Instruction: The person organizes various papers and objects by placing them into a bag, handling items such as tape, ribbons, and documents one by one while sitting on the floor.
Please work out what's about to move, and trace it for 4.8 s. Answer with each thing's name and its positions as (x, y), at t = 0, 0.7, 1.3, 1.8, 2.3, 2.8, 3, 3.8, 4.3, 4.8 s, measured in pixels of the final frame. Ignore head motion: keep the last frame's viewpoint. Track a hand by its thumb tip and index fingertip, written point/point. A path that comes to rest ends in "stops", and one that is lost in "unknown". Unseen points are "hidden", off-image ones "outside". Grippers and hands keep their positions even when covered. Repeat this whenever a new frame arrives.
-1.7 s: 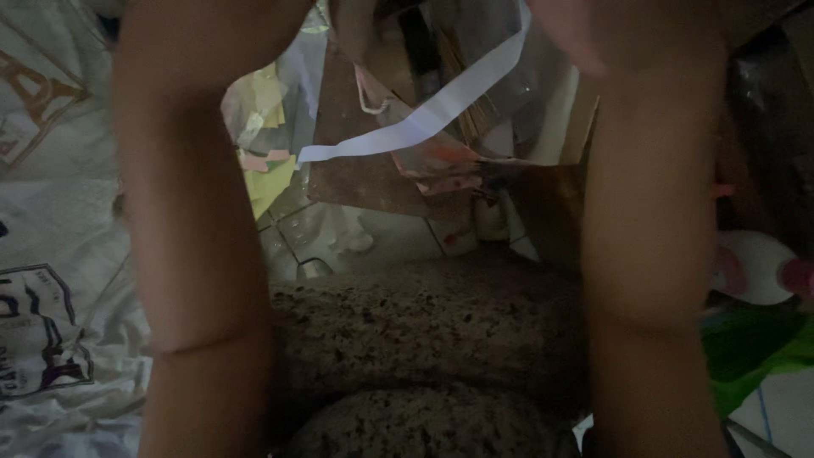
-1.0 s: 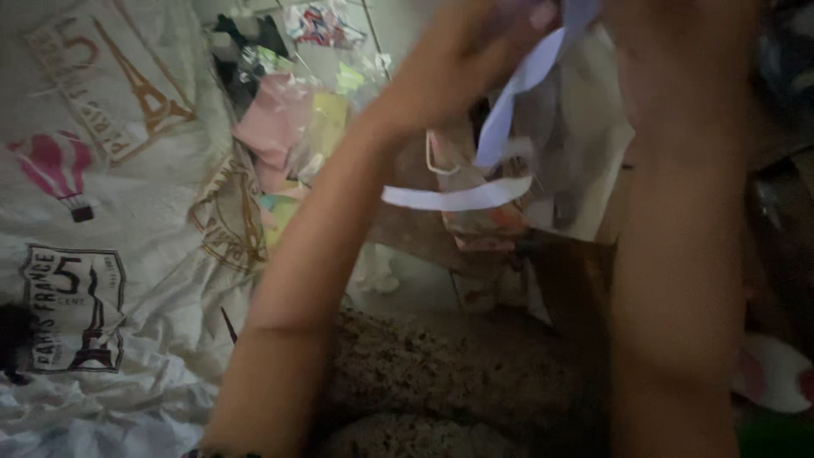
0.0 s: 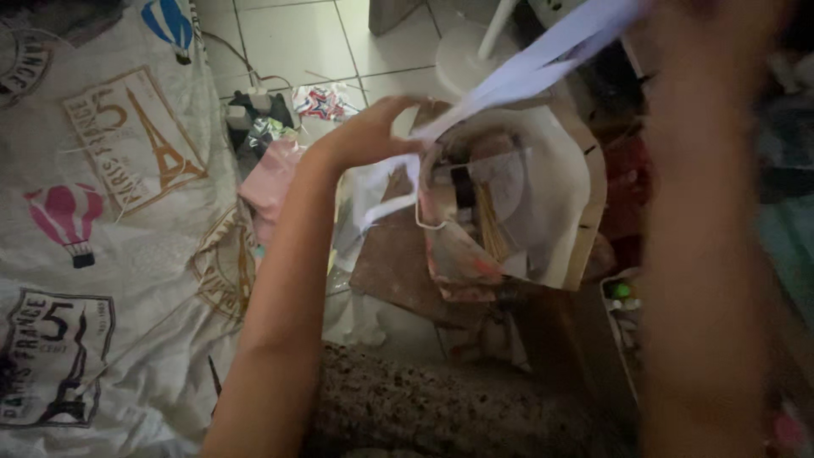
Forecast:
lavender satin ribbon: (490, 92) (434, 63) (322, 129) (337, 108) (345, 139) (342, 129) (344, 107) (328, 124) (350, 108) (392, 107)
left hand: (433, 143)/(429, 97) (437, 105)/(453, 110) (313, 62)/(361, 62) (317, 48)/(363, 37) (327, 50)/(381, 54) (330, 49)/(377, 34) (321, 38)/(379, 34) (298, 37)/(314, 70) (348, 60)/(355, 25) (305, 86)/(303, 30)
right hand: (592, 3)/outside outside (394, 70)/(402, 75) (346, 73)/(351, 71) (343, 73)/(360, 68) (349, 85)/(353, 89) (349, 92)/(348, 93) (344, 70)/(345, 64) (377, 63)/(378, 74) (397, 94)/(396, 94)

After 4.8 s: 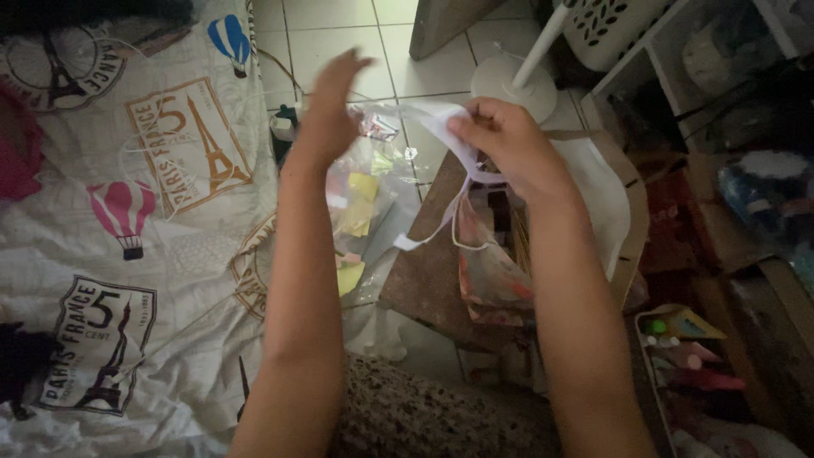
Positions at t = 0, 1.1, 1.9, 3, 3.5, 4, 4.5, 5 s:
lavender satin ribbon: (448, 137) (470, 132) (422, 144) (458, 107) (465, 128) (465, 127) (526, 96) (501, 104)
left hand: (365, 111)/(373, 64) (465, 136)/(471, 127) (434, 102)/(443, 104) (423, 98)/(429, 101) (486, 110)/(481, 104) (489, 103)/(485, 88) (476, 136)/(482, 148) (418, 116)/(423, 120)
right hand: (455, 127)/(451, 126) (523, 68)/(511, 60) (440, 162)/(423, 157) (600, 43)/(603, 38) (510, 88)/(505, 76) (501, 82)/(502, 79) (668, 10)/(671, 8) (690, 53)/(687, 55)

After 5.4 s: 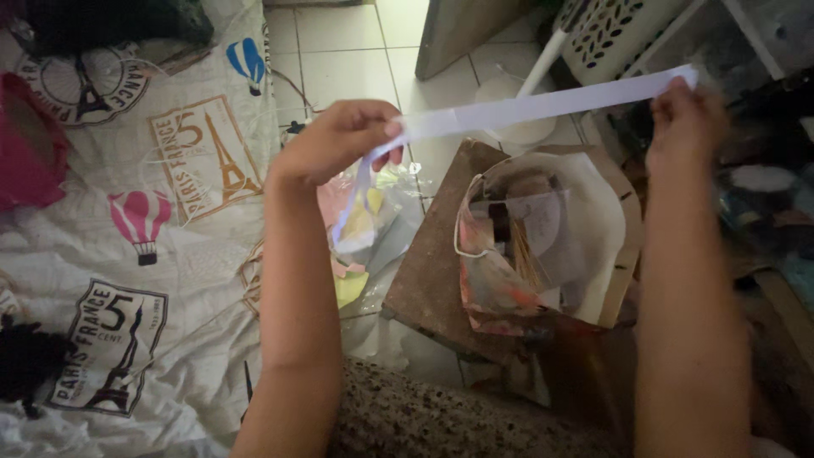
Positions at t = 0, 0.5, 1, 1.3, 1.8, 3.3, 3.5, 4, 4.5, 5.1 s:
lavender satin ribbon: (496, 114) (304, 81) (382, 155) (409, 135) (444, 136) (479, 134) (479, 133) (481, 141) (492, 130) (507, 113)
left hand: (402, 126)/(405, 137) (247, 29)/(267, 28) (400, 79)/(402, 75) (427, 80)/(431, 75) (452, 96)/(440, 77) (470, 138)/(487, 136) (471, 149)/(491, 140) (468, 177)/(495, 162) (479, 151)/(495, 127) (459, 147)/(479, 128)
right hand: (680, 82)/(683, 84) (520, 117)/(526, 109) (447, 96)/(441, 79) (422, 108)/(429, 61) (463, 86)/(460, 74) (513, 57)/(511, 43) (511, 53)/(509, 40) (531, 43)/(530, 37) (544, 35)/(546, 31) (569, 18)/(568, 13)

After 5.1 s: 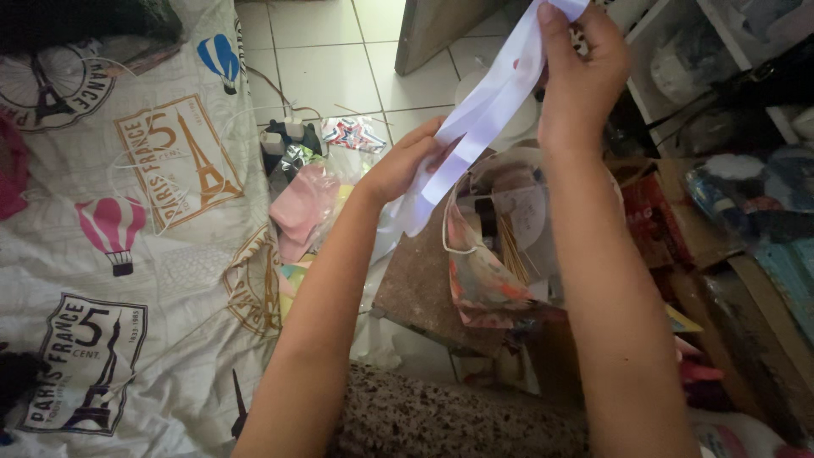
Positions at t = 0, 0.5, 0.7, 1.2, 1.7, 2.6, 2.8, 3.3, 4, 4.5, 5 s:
lavender satin ribbon: (490, 108) (504, 98) (503, 99) (500, 96) (493, 110) (476, 122) (493, 109) (494, 104) (450, 145) (453, 144) (462, 125)
left hand: (442, 144)/(461, 123) (427, 182)/(440, 172) (426, 182)/(434, 181) (403, 175)/(419, 160) (417, 199)/(425, 186) (475, 162)/(480, 168) (484, 174)/(481, 191) (472, 119)/(487, 122) (462, 110)/(479, 104) (453, 97)/(468, 94) (451, 92)/(462, 85)
right hand: (550, 10)/(548, 5) outside outside outside outside (537, 2)/outside outside (585, 42)/(585, 42) (491, 114)/(484, 83) (486, 128)/(469, 118) (466, 141)/(460, 142)

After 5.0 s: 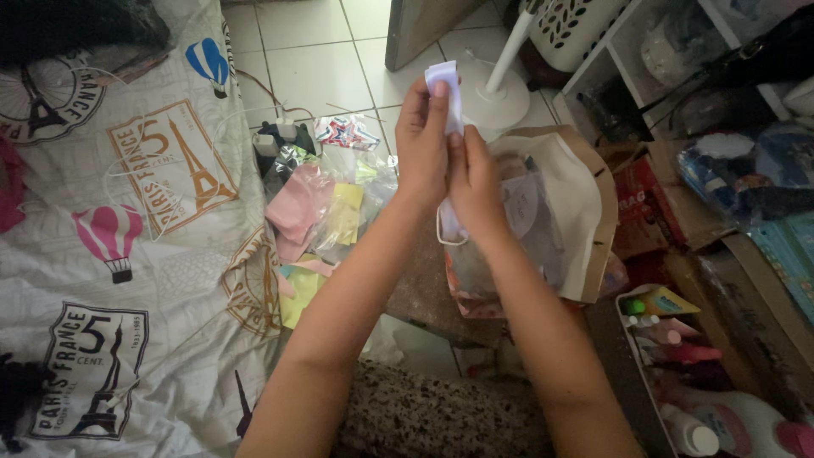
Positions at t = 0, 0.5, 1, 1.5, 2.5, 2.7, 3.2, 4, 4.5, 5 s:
lavender satin ribbon: (450, 121) (443, 130) (520, 172) (558, 208) (498, 241) hidden hidden hidden hidden hidden
frosted Buckle Scarves plastic pouch: (382, 232) (382, 232) (382, 232) (382, 232) (382, 232) (382, 232) (382, 232) (349, 237) (328, 221) (354, 193)
folded yellow paper: (345, 211) (345, 211) (345, 211) (345, 211) (345, 211) (345, 211) (345, 211) (325, 210) (299, 195) (285, 208)
left hand: (438, 88)/(449, 81) (427, 84)/(432, 77) (451, 111)/(441, 116) (529, 198)/(559, 167) (474, 205)/(503, 177) (479, 185)/(504, 163) (310, 203)/(313, 196) (323, 250)/(323, 245) (303, 242)/(304, 242) (285, 243)/(277, 238)
right hand: (455, 136)/(450, 138) (451, 180)/(442, 190) (528, 174)/(519, 189) (548, 194)/(537, 204) (498, 242)/(500, 225) (483, 254)/(485, 239) (417, 210)/(436, 209) (348, 259)/(355, 257) (334, 222)/(341, 219) (375, 194)/(393, 180)

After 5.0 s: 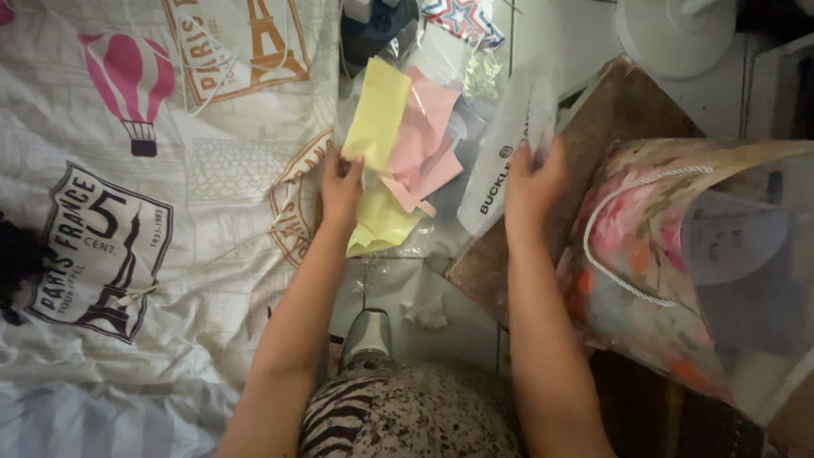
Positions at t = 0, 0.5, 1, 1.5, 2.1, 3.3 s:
frosted Buckle Scarves plastic pouch: (511, 153) (652, 138) outside outside outside outside
folded yellow paper: (376, 114) (398, 164) stops
left hand: (362, 160)/(352, 149) (550, 152)/(545, 82) outside/(752, 210) outside (784, 218)/(772, 192) outside
right hand: (521, 148)/(552, 134) (678, 169)/(782, 159) outside outside outside outside

